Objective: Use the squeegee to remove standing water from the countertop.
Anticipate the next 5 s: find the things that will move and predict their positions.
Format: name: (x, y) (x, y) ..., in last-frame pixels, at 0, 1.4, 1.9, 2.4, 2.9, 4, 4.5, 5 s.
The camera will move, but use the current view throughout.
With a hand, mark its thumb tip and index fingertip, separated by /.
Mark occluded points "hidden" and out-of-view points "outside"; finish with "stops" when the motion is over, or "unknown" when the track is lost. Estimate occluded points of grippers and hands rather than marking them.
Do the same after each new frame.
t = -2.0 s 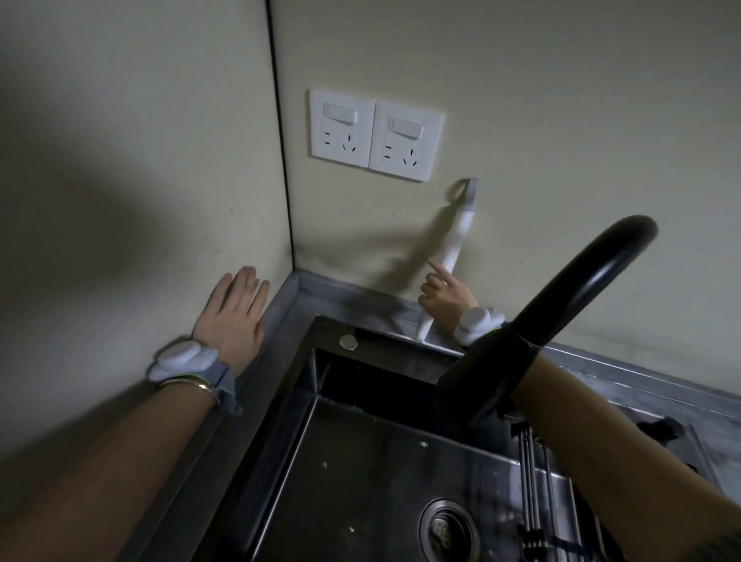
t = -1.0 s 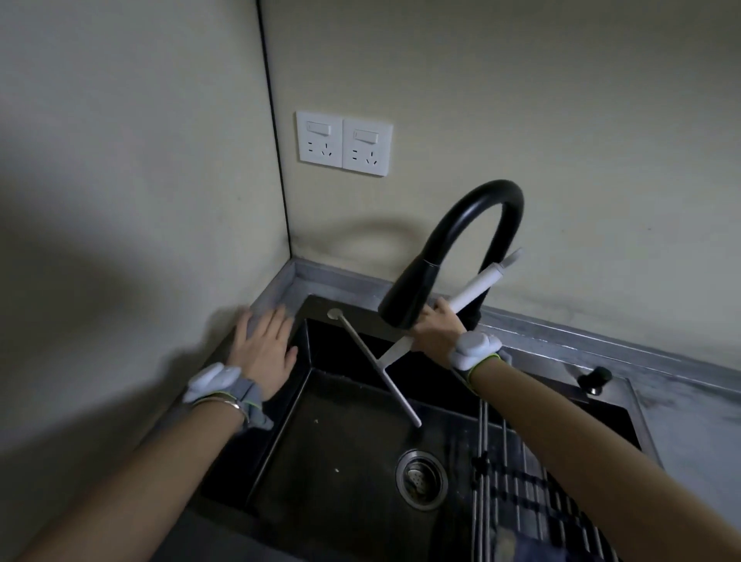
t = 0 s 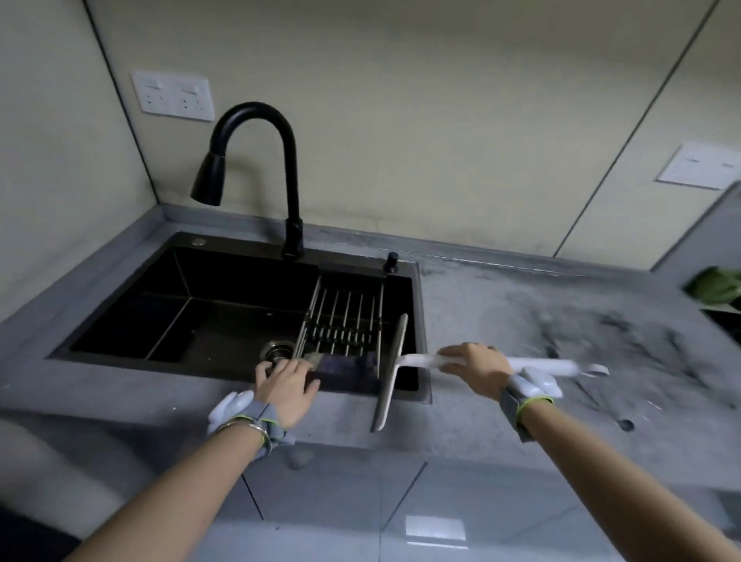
white squeegee: (469, 364) (606, 470) (538, 430) (536, 423) (650, 487) (534, 424) (652, 491) (584, 462)
left hand: (317, 370)/(313, 356) (410, 431)/(388, 395) (401, 425)/(387, 394) (405, 430)/(387, 393) (408, 445)/(384, 417) (407, 436)/(390, 397) (407, 439)/(388, 406) (406, 437)/(388, 405)
right hand: (439, 362)/(437, 350) (573, 461)/(563, 445) (508, 422)/(495, 408) (508, 418)/(496, 405) (608, 480)/(597, 462) (504, 418)/(493, 405) (610, 483)/(598, 465) (549, 453)/(538, 433)

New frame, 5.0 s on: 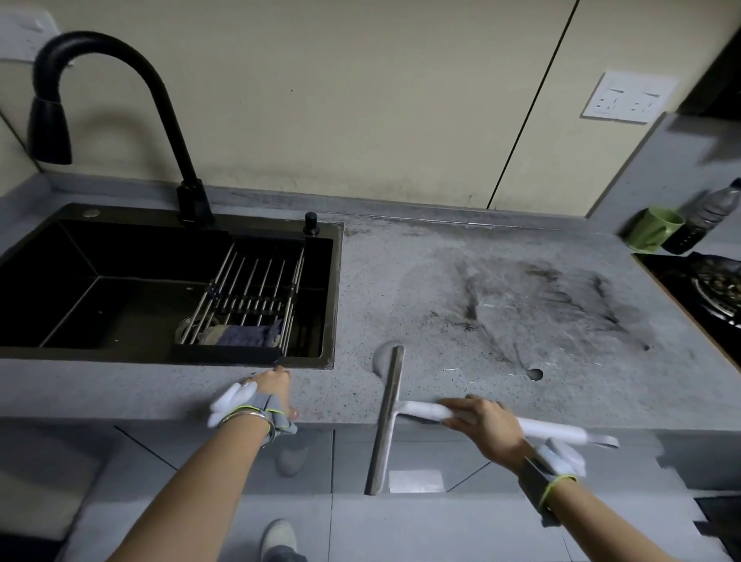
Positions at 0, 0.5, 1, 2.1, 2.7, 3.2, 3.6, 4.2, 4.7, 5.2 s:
white squeegee: (475, 418) (411, 387) (524, 434) (426, 386) (540, 448) (472, 425) (423, 392) (541, 453) (478, 428) (429, 394)
left hand: (296, 407)/(282, 375) (297, 403)/(286, 367) (297, 406)/(286, 369) (297, 404)/(287, 365) (297, 404)/(289, 362) (296, 405)/(286, 368) (297, 403)/(287, 363) (292, 410)/(296, 363) stops
right hand: (440, 412)/(434, 392) (382, 383)/(375, 370) (486, 431)/(481, 412) (394, 382)/(389, 367) (499, 441)/(494, 424) (435, 419)/(430, 401) (392, 387)/(387, 373) (498, 447)/(493, 431) (440, 420)/(435, 403) (396, 390)/(390, 376)

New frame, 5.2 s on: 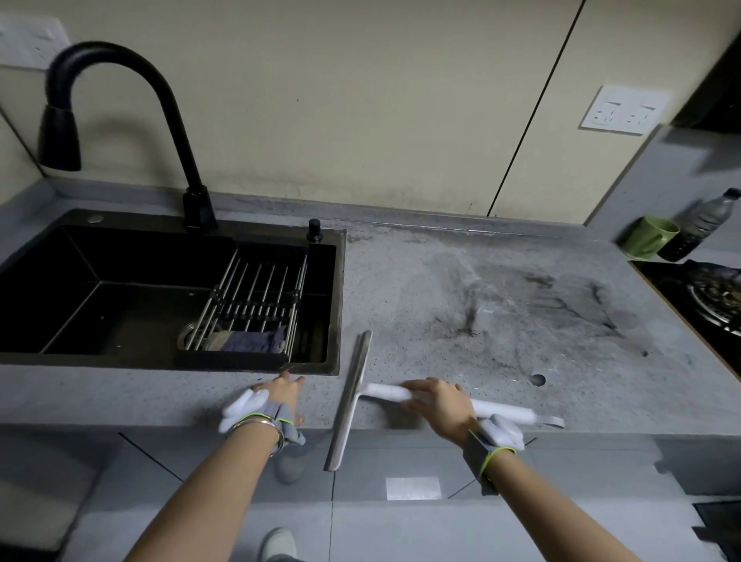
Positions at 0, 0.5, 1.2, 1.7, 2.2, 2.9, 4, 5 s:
white squeegee: (434, 400) (555, 460) (478, 426) (429, 395) (554, 450) (465, 413) (547, 455) (462, 400)
left hand: (300, 412)/(303, 369) (299, 419)/(300, 368) (298, 421)/(298, 370) (299, 422)/(293, 385) (306, 420)/(293, 404) (303, 427)/(295, 377) (301, 425)/(293, 392) (304, 426)/(292, 394)
right hand: (402, 396)/(396, 382) (511, 456)/(507, 440) (440, 421)/(435, 406) (399, 391)/(393, 379) (503, 443)/(504, 440) (423, 406)/(424, 394) (497, 443)/(496, 439) (421, 391)/(422, 387)

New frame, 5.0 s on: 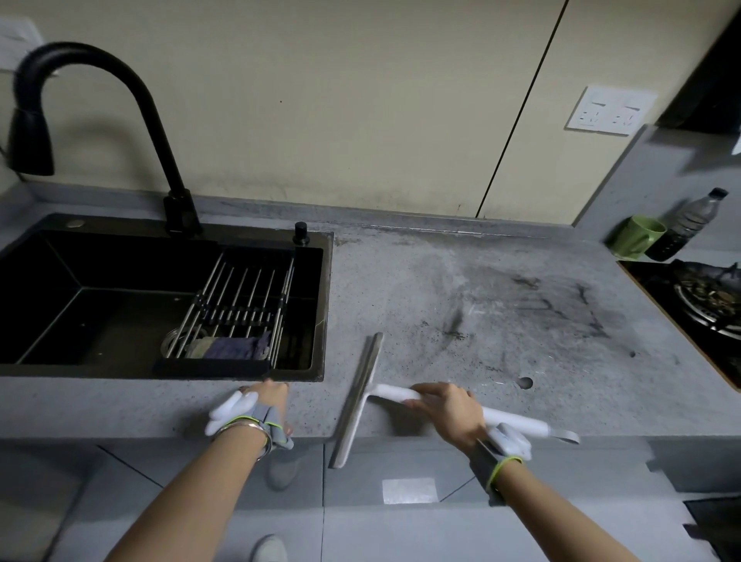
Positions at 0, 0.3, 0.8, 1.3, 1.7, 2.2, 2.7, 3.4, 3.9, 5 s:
white squeegee: (446, 406) (522, 450) (489, 442) (417, 398) (486, 422) (526, 452) (445, 411) (512, 436) (513, 447) (523, 441)
left hand: (286, 434)/(275, 401) (286, 436)/(277, 407) (281, 424)/(276, 396) (283, 433)/(278, 392) (284, 436)/(277, 397) (286, 431)/(277, 407) (284, 436)/(274, 406) (287, 433)/(276, 410) (286, 431)/(278, 413) (285, 430)/(286, 374)
right hand: (405, 397)/(406, 392) (475, 438)/(474, 429) (445, 429)/(444, 421) (378, 390)/(380, 382) (441, 413)/(442, 406) (478, 440)/(480, 436) (405, 402)/(406, 393) (466, 426)/(467, 421) (467, 436)/(465, 429) (477, 433)/(478, 428)

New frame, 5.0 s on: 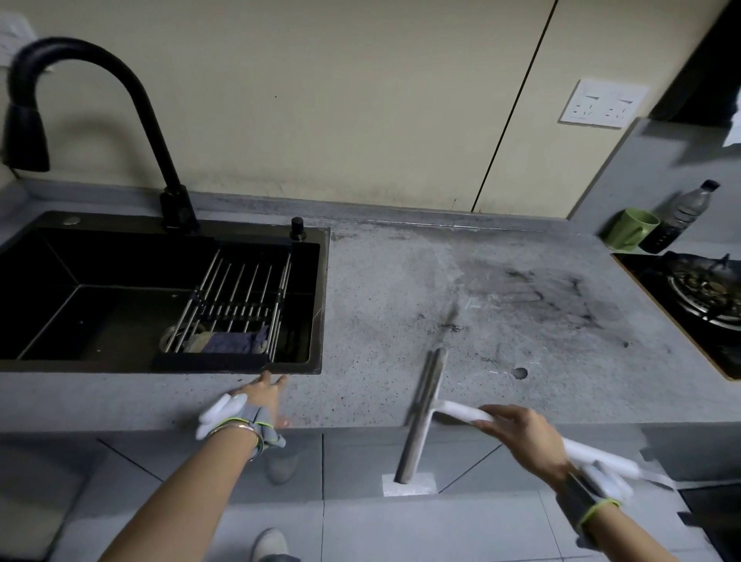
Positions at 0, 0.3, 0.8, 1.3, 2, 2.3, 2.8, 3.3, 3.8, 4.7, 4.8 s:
white squeegee: (518, 429) (527, 444) (433, 411) (488, 425) (478, 417) (424, 390) (488, 395) (524, 409) (445, 385) (518, 405) (505, 400)
left hand: (284, 422)/(285, 367) (288, 416)/(285, 367) (289, 401)/(283, 365) (272, 369)/(262, 342) (276, 359)/(267, 342) (276, 358)/(267, 344) (290, 362)/(268, 356) (295, 385)/(267, 359) (289, 390)/(266, 359) (286, 387)/(267, 369) (286, 387)/(266, 367)
right hand: (473, 421)/(473, 416) (481, 433)/(479, 427) (392, 402)/(394, 390) (447, 419)/(446, 407) (436, 409)/(437, 396) (384, 384)/(383, 374) (450, 395)/(446, 381) (484, 408)/(480, 394) (408, 380)/(404, 369) (478, 403)/(475, 388) (466, 396)/(462, 382)

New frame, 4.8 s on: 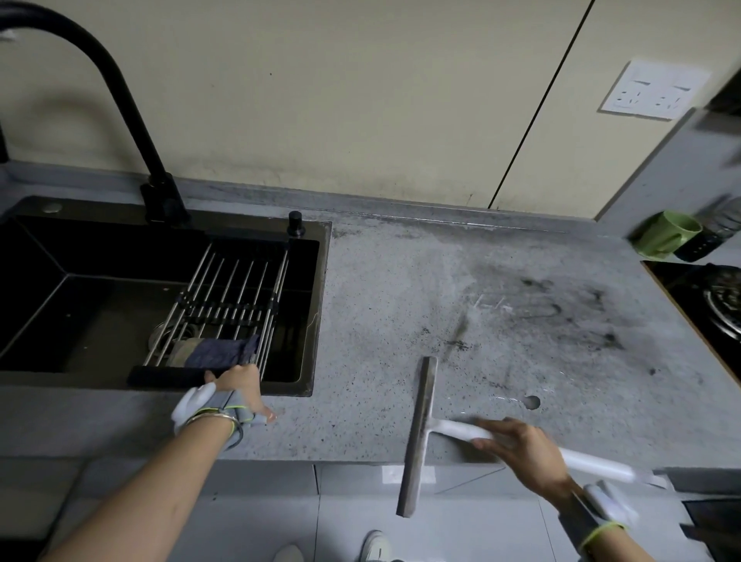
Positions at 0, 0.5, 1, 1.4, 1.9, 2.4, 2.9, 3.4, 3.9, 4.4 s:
white squeegee: (515, 445) (433, 411) (491, 427) (533, 453) (444, 420) (486, 419) (505, 430) (425, 407) (522, 427) (504, 428)
right hand: (471, 437)/(467, 418) (392, 405)/(389, 387) (448, 423)/(445, 404) (487, 445)/(482, 428) (403, 416)/(400, 399) (443, 416)/(438, 397) (458, 426)/(454, 407) (384, 405)/(381, 392) (479, 427)/(476, 409) (459, 427)/(457, 408)

